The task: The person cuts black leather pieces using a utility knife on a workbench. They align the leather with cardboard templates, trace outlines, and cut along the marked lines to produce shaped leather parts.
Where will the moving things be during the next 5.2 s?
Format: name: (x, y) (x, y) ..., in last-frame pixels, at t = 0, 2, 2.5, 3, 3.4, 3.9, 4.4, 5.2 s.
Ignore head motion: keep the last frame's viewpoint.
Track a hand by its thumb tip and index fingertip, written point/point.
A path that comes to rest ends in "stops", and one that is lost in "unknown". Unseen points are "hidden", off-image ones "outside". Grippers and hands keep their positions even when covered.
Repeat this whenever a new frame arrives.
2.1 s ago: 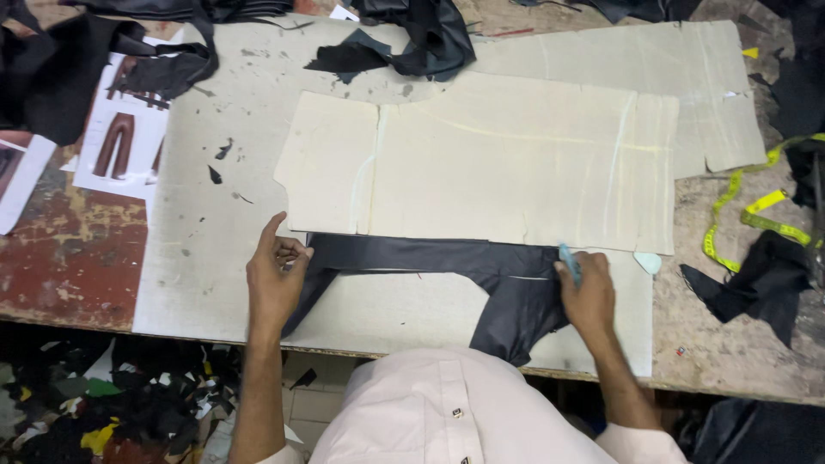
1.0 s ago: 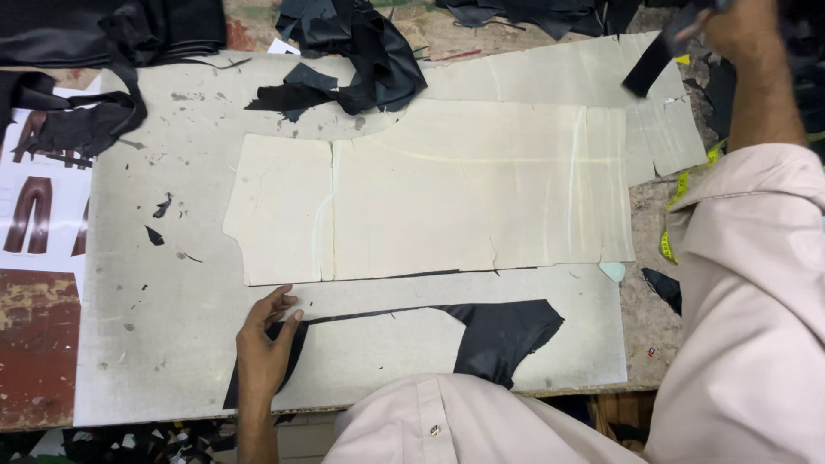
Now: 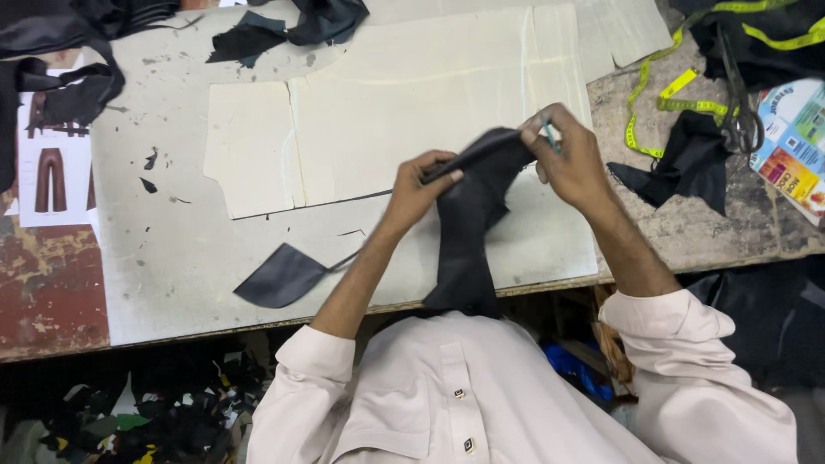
light blue utility knife: (550, 133) (548, 82) (587, 188) (686, 186) (637, 220) (678, 212) (687, 200) (687, 200)
black leather offcut with thin neck: (470, 206) hidden outside outside hidden hidden hidden hidden
crumpled bunch of black leather scraps: (322, 19) (322, 19) outside outside outside stops
small jagged black leather scrap: (686, 165) (686, 165) (686, 165) (687, 165) (657, 156) (533, 202) (689, 240) hidden
right hand: (523, 140)/(531, 137) (520, 71)/(521, 47) (580, 187)/(585, 178) (675, 181)/(710, 174) (638, 222)/(636, 192) (667, 226)/(680, 196) (666, 243)/(646, 189) outside

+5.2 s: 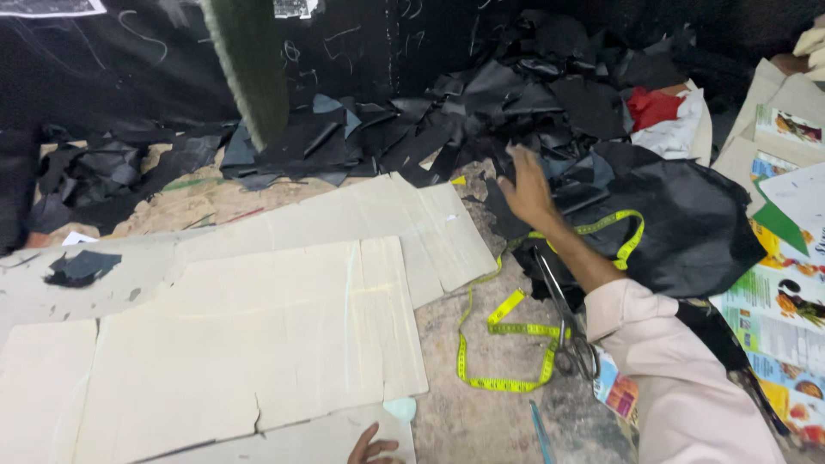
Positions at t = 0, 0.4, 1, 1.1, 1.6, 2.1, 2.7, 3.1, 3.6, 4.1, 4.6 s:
large wrinkled black leather piece: (567, 84) (560, 57) outside outside outside (622, 431) (213, 391) (217, 440) outside stops
right hand: (498, 176)/(506, 139) (517, 47)/(529, 12) unknown

